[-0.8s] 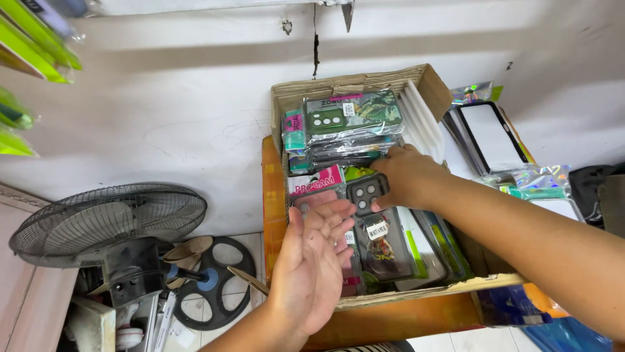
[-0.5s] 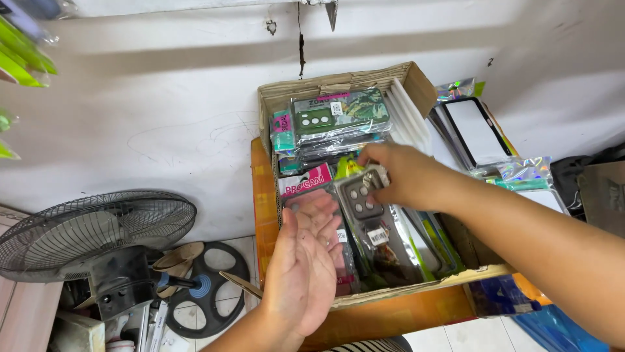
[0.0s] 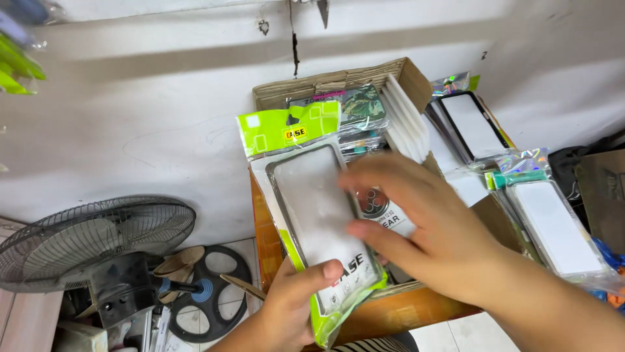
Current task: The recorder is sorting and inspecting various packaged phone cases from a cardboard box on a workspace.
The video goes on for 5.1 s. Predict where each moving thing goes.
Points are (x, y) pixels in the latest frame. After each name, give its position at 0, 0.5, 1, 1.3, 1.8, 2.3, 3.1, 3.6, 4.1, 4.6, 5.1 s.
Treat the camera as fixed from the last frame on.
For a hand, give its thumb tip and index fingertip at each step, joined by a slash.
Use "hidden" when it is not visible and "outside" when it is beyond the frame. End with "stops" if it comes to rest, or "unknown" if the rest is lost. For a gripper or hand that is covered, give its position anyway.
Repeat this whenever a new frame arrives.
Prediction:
green and clear CASE packaging bag: (312, 215) (301, 215) (303, 225) (301, 224) (305, 218) (297, 219) (291, 229) (285, 223) (290, 229) (300, 229) (306, 227)
dark-rimmed phone case: (320, 221) (311, 225) (311, 232) (311, 232) (316, 229) (307, 231) (300, 231) (293, 228) (329, 279) (559, 256) (323, 245)
white foam insert: (319, 219) (310, 224) (310, 231) (310, 231) (316, 230) (306, 230) (299, 231) (292, 228) (327, 281) (324, 263) (321, 244)
left hand: (331, 261)/(351, 226) (312, 260)/(347, 211) (323, 259)/(347, 218) (321, 272)/(348, 229) (332, 307)/(362, 248) (311, 293)/(350, 247) (242, 235)/(325, 208) (246, 232)/(320, 204) (258, 225)/(316, 199) (269, 235)/(310, 182) (302, 237)/(360, 215)
right hand: (350, 240)/(342, 185) (364, 306)/(361, 275) (365, 310)/(377, 302) (369, 312)/(373, 294) (355, 301)/(365, 298) (366, 299)/(373, 298) outside (376, 322)/(347, 294) (379, 351)/(382, 338) outside (375, 350)/(372, 303)

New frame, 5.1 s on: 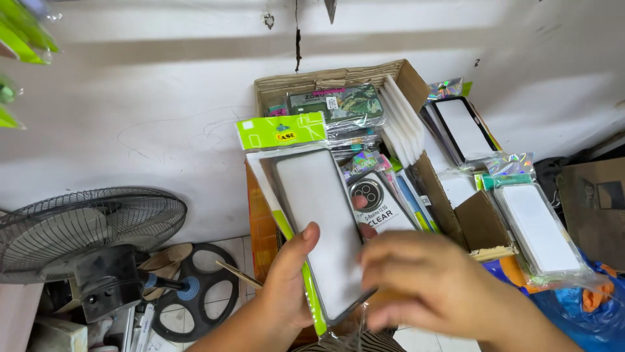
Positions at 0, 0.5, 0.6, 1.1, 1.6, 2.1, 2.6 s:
green and clear CASE packaging bag: (308, 217) (312, 224) (312, 228) stops
dark-rimmed phone case: (323, 235) (336, 238) (335, 237) (331, 242) stops
white foam insert: (323, 233) (335, 236) (336, 235) (443, 85) (402, 106) (408, 101) (395, 118)
left hand: (306, 224)/(360, 206) (303, 216)/(359, 210) (305, 217)/(362, 211) (294, 208)/(362, 209) (293, 207)/(358, 206) (291, 208)/(355, 203) (293, 208)/(352, 196)
right hand: (375, 334)/(372, 289) (341, 309)/(327, 211) (338, 294)/(330, 205) (450, 136)/(462, 70) (404, 132)/(406, 85) (420, 104)/(413, 89) (398, 123)/(400, 106)

